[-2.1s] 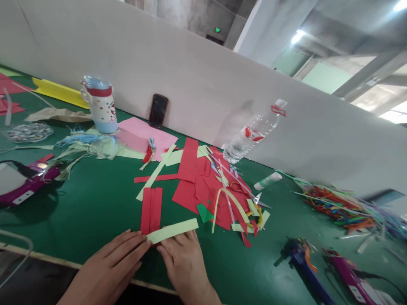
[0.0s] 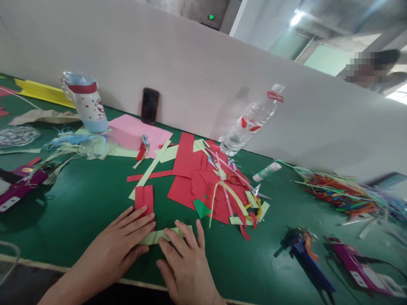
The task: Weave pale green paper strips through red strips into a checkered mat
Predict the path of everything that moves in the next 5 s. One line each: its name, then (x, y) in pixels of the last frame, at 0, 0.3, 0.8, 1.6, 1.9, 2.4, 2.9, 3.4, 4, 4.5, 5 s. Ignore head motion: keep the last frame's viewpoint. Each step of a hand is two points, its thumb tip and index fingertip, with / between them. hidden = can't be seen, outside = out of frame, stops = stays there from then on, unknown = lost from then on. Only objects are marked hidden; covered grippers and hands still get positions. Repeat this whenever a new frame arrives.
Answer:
pale green paper strip: (164, 235) (167, 233) (165, 233) (160, 235) (160, 235) (160, 235) (168, 242) (160, 218) (163, 229) (158, 234) (159, 234)
red paper strip: (149, 203) (149, 203) (149, 203) (146, 210) (148, 205) (150, 204) (155, 226) (158, 239) (151, 254) (149, 225) (161, 222)
left hand: (145, 246)/(157, 226) (145, 246)/(158, 224) (144, 241)/(157, 223) (140, 266)/(149, 247) (137, 264)/(149, 245) (138, 267)/(146, 245) (148, 243)/(149, 232) (140, 234)/(146, 234) (138, 248)/(151, 248) (134, 254)/(151, 241) (130, 260)/(152, 239)
right hand: (163, 257)/(158, 242) (183, 239)/(177, 229) (155, 264)/(150, 243) (156, 221)/(147, 218) (148, 226)/(143, 216) (148, 222)/(145, 210) (155, 223)/(156, 227) (162, 238)/(160, 240) (157, 247)/(151, 251) (155, 223)/(150, 212) (169, 225)/(163, 225)

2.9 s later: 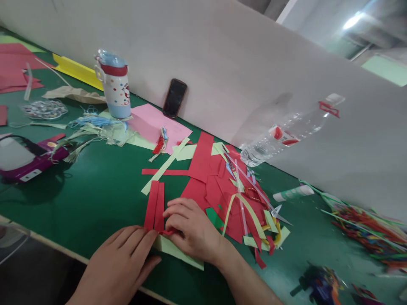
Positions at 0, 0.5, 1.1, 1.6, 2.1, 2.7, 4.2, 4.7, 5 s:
pale green paper strip: (177, 252) (172, 223) (174, 237) (168, 240) (170, 242) (170, 240) (154, 238) (167, 239) (169, 239)
red paper strip: (167, 232) (168, 248) (161, 266) (161, 229) (174, 229) (163, 216) (162, 213) stops
left hand: (157, 249)/(158, 234) (151, 238)/(155, 236) (145, 250)/(158, 252) (141, 257)/(159, 246) (135, 260)/(160, 244) (136, 259)/(155, 247) (134, 257)/(155, 246) (138, 260)/(154, 247) (147, 260)/(163, 245)
right hand: (167, 227)/(167, 233) (173, 247)/(170, 249) (167, 258)/(160, 261) (166, 228)/(163, 214) (184, 237)/(177, 234) (163, 262)/(160, 244) (157, 246)/(155, 245) (158, 247)/(159, 223) (157, 247)/(159, 224)

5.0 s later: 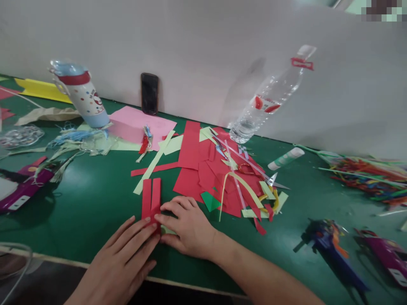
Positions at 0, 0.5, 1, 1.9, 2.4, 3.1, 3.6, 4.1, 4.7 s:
red paper strip: (147, 202) (146, 203) (146, 203) (146, 205) (142, 206) (140, 192) (141, 208) (144, 204) (145, 208)
red paper strip: (156, 206) (156, 206) (156, 208) (155, 206) (153, 208) (148, 191) (147, 213) (153, 209) (155, 211)
left hand: (149, 253)/(161, 236) (151, 263)/(161, 237) (145, 262)/(158, 236) (149, 264)/(161, 237) (149, 264)/(159, 237) (157, 263)/(158, 241) (148, 262)/(158, 236) (149, 260)/(158, 236) (138, 263)/(149, 240)
right hand: (157, 239)/(156, 218) (157, 242)/(154, 218) (163, 242)/(155, 220) (156, 239)/(151, 220) (157, 194)/(153, 182) (138, 245)/(135, 211) (143, 206)/(136, 191) (169, 230)/(161, 220) (167, 232)/(162, 218)

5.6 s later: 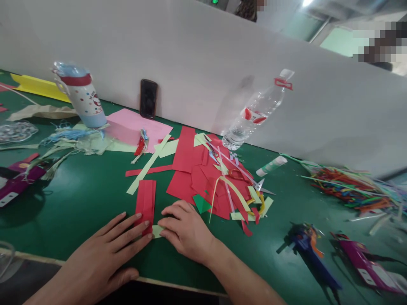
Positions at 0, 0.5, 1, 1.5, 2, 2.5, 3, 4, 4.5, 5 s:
pale green paper strip: (158, 231) (158, 232) (159, 232) (154, 234) (154, 236) (157, 232) (160, 232) (160, 238) (162, 238) (164, 238)
left hand: (138, 267)/(154, 237) (136, 263)/(153, 237) (134, 261)/(151, 238) (136, 260)/(152, 238) (143, 277)/(145, 244) (150, 277)/(148, 240) (150, 272)/(156, 240) (142, 278)/(153, 242) (140, 277)/(151, 247) (139, 270)/(151, 242)
right hand: (160, 232)/(158, 226) (160, 233)/(161, 229) (161, 233)/(161, 229) (154, 239)/(144, 227) (154, 240)/(145, 226) (157, 235)/(150, 222) (160, 238)/(162, 229) (159, 249)/(160, 234) (140, 266)/(138, 232) (161, 193)/(157, 187)

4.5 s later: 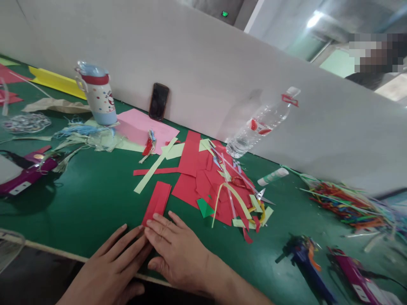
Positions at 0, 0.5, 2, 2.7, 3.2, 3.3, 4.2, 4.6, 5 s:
pale green paper strip: (167, 239) (168, 239) (168, 237) (168, 242) (162, 240) (157, 241) (156, 239) (159, 240) (160, 238)
left hand: (143, 276)/(155, 247) (143, 269)/(157, 242) (150, 275)/(156, 241) (145, 270)/(155, 242) (145, 271)/(157, 243) (149, 273)/(156, 241) (139, 278)/(153, 247) (141, 282)/(155, 245) (142, 284)/(153, 245)
right hand: (146, 264)/(144, 231) (168, 195)/(164, 188) (161, 180)/(156, 179) (147, 244)/(147, 203) (160, 231)/(153, 226) (158, 245)/(152, 236) (158, 248)/(152, 237) (159, 248)/(155, 235) (161, 248)/(158, 241)

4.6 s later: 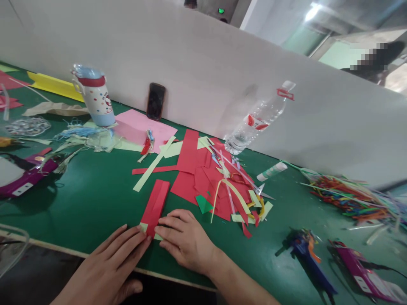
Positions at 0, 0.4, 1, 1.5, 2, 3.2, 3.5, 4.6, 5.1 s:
pale green paper strip: (158, 236) (159, 234) (161, 234) (159, 232) (168, 235) stops
left hand: (141, 276)/(154, 241) (142, 278)/(152, 241) (148, 277)/(157, 238) (148, 269)/(156, 239) (147, 266)/(157, 236) stops
right hand: (159, 243)/(154, 231) (160, 243)/(158, 237) (160, 244)/(155, 233) (151, 240)/(150, 213) (171, 188)/(165, 181) (164, 188)/(168, 185) (167, 186)/(168, 186) (168, 186)/(167, 182) (167, 187)/(165, 184)

